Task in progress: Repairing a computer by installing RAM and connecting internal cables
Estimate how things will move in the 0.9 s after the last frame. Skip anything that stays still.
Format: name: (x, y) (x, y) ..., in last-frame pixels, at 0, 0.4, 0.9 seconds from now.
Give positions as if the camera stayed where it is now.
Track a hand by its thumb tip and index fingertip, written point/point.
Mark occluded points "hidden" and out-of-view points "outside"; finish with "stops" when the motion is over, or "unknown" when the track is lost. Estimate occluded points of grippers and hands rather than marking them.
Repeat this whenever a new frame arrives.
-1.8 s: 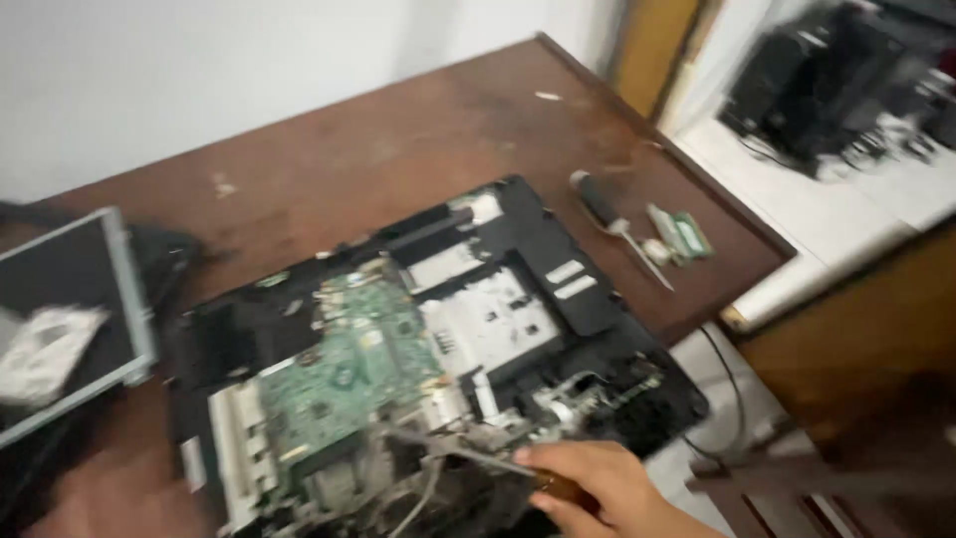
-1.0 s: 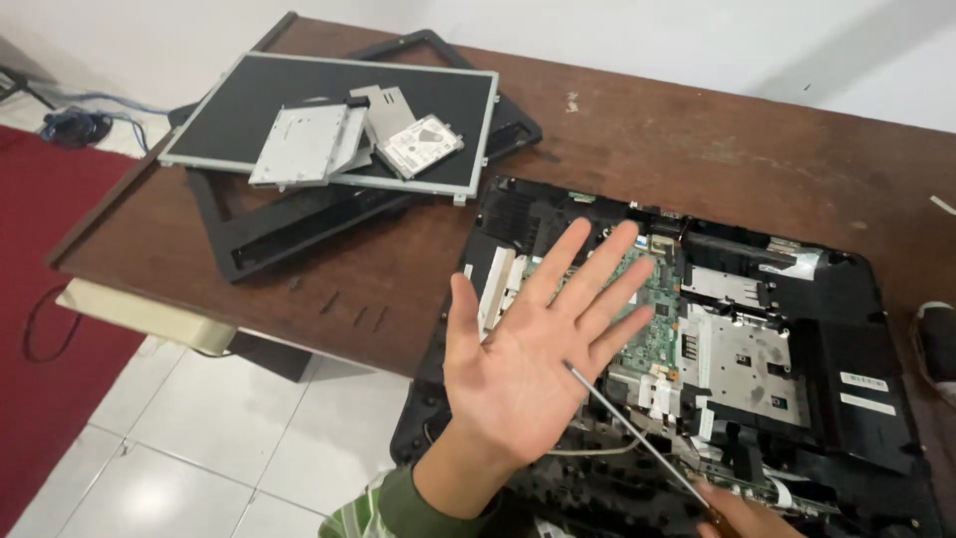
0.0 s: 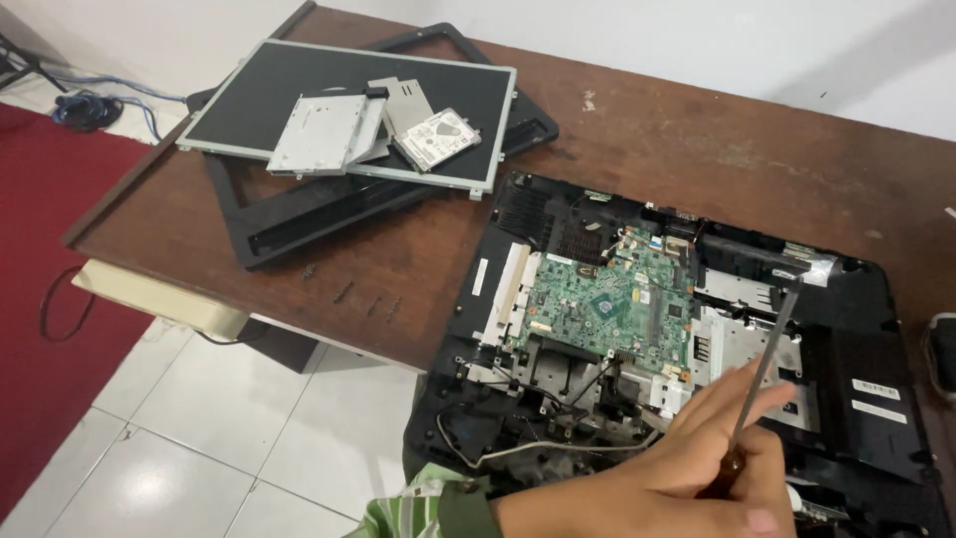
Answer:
orange-handled screwdriver: (748, 407) (734, 459) outside
left hand: (767, 515)/(804, 384) outside/(798, 443) (670, 537)/(695, 498)
right hand: (755, 508)/(749, 456) (642, 536)/(636, 492) (788, 526)/(819, 537)

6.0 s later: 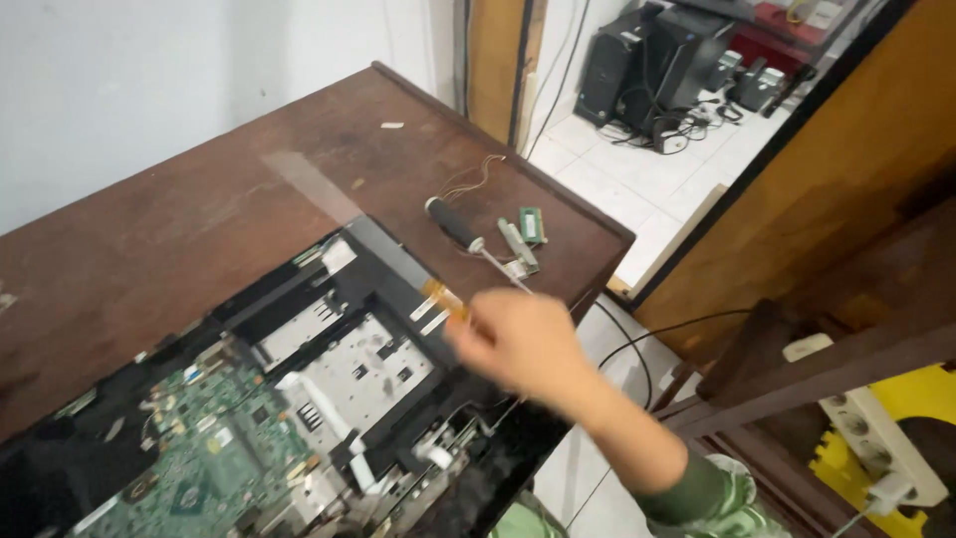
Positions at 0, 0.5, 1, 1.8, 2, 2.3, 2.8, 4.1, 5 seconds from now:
orange-handled screwdriver: (397, 263) (456, 271) (438, 285) stops
silver coin cell battery: hidden hidden (429, 320) (134, 474) (130, 492) (121, 500) (121, 500) (133, 495) (143, 490)
right hand: (453, 347)/(481, 347) (483, 309)/(513, 294) (433, 331)/(411, 305) (137, 488)/(136, 471) (134, 502)/(135, 483) (146, 464)/(131, 474) (171, 438)/(90, 474) (191, 433)/(160, 476) (168, 490)/(156, 474)

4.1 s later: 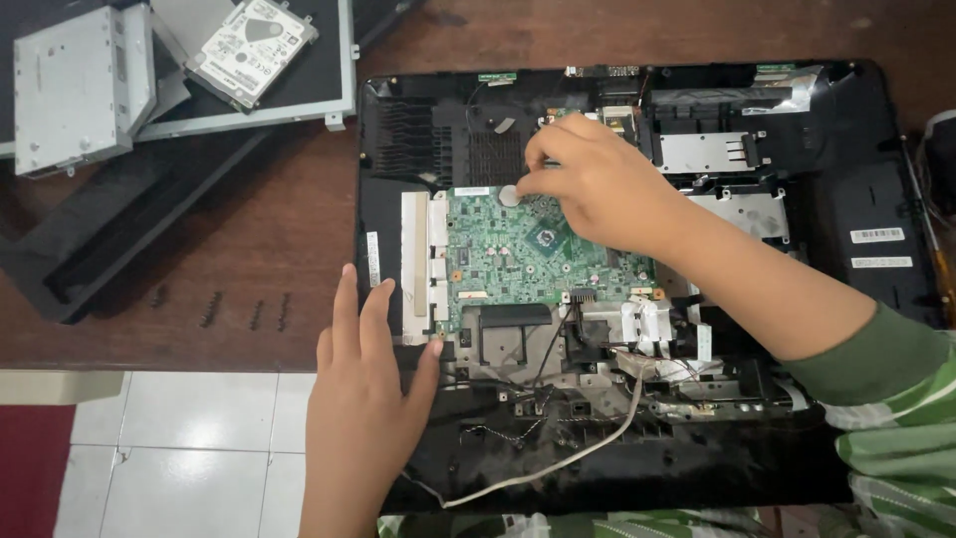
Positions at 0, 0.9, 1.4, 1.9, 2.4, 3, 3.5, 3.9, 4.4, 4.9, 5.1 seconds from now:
right hand: (569, 177)/(524, 195) (515, 210)/(516, 189) (515, 208)/(512, 189) (522, 208)/(513, 181) (532, 203)/(523, 197) (518, 210)/(511, 200) (525, 209)/(513, 202) (572, 177)/(524, 176) (561, 196)/(543, 204) (561, 180)/(523, 197) (564, 185)/(524, 197)

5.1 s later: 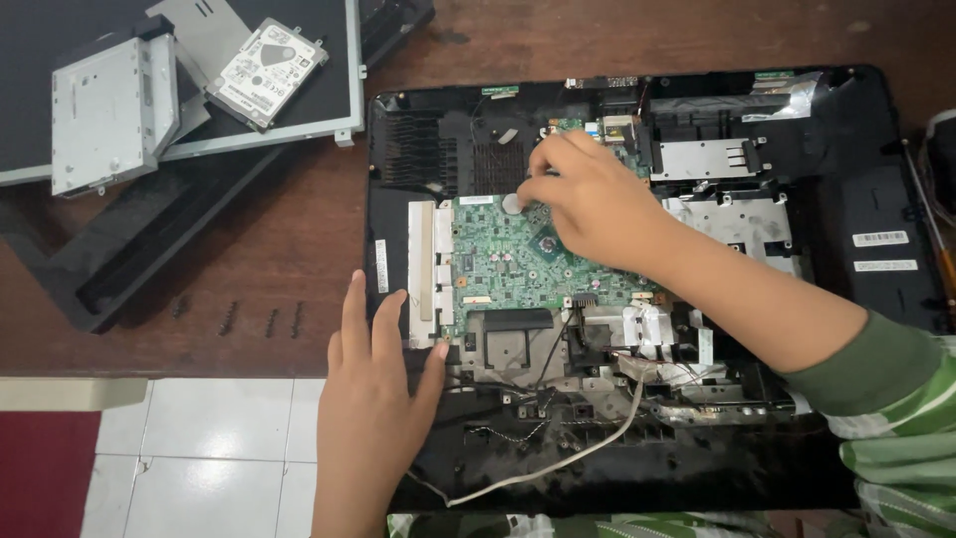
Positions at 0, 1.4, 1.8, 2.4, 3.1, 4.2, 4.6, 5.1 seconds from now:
green RAM module: hidden outside outside outside (573, 140) (592, 233) stops
right hand: (563, 194)/(525, 206) outside outside outside (641, 221)/(613, 167) (635, 263)/(633, 260) stops

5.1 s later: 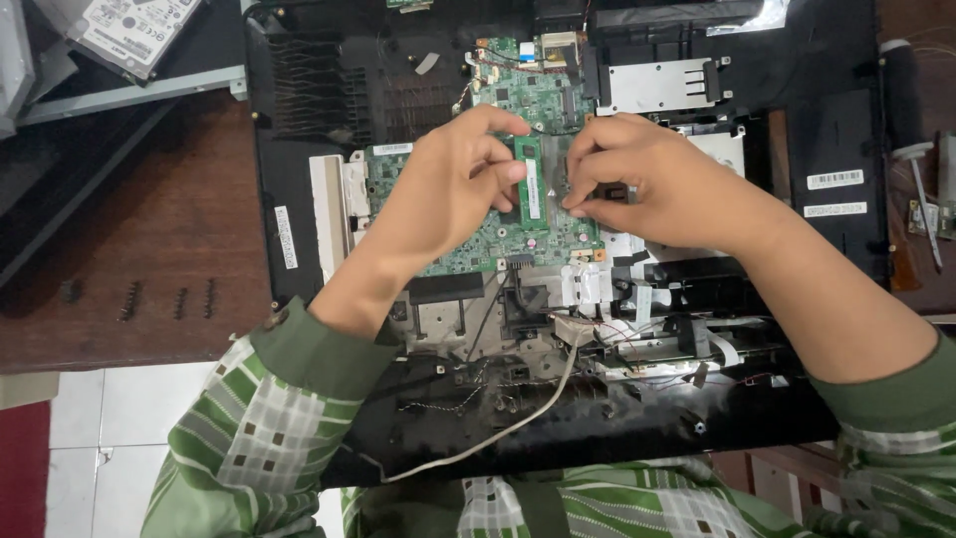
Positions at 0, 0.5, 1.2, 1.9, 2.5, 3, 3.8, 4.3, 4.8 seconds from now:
left hand: (520, 165)/(527, 136) (514, 179)/(528, 126) (521, 179)/(528, 133) (522, 200)/(512, 107) (527, 198)/(494, 139) (526, 203)/(511, 140) (526, 240)/(519, 145) (520, 246)/(518, 147) (521, 237)/(518, 161)
right hand: (576, 216)/(572, 213) (575, 219)/(572, 215) (574, 216)/(574, 214) (576, 215)/(572, 215) (574, 212)/(570, 213) (571, 214)/(558, 189) (568, 216)/(565, 178) (553, 229)/(546, 191) (588, 166)/(577, 144)

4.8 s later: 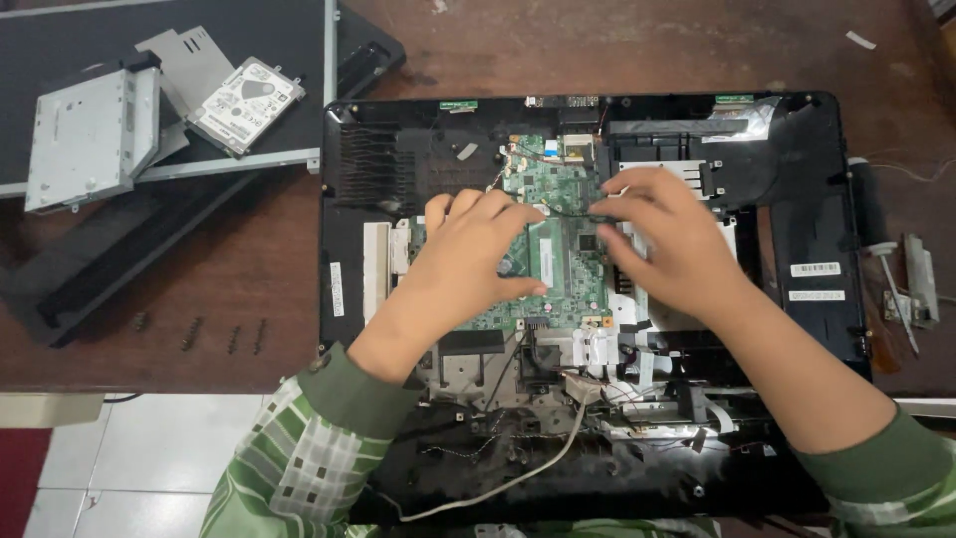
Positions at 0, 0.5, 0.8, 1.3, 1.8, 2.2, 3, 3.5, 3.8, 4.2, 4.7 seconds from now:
left hand: (536, 291)/(537, 222) (537, 293)/(534, 235) (529, 292)/(526, 231) stops
right hand: (600, 231)/(591, 213) (644, 193)/(633, 182) (625, 210)/(619, 206) (625, 219)/(618, 213) (651, 206)/(615, 215) (646, 197)/(612, 204) (647, 197)/(614, 202) (652, 201)/(615, 204) (648, 202)/(612, 206) (648, 202)/(613, 207) (629, 213)/(615, 193)

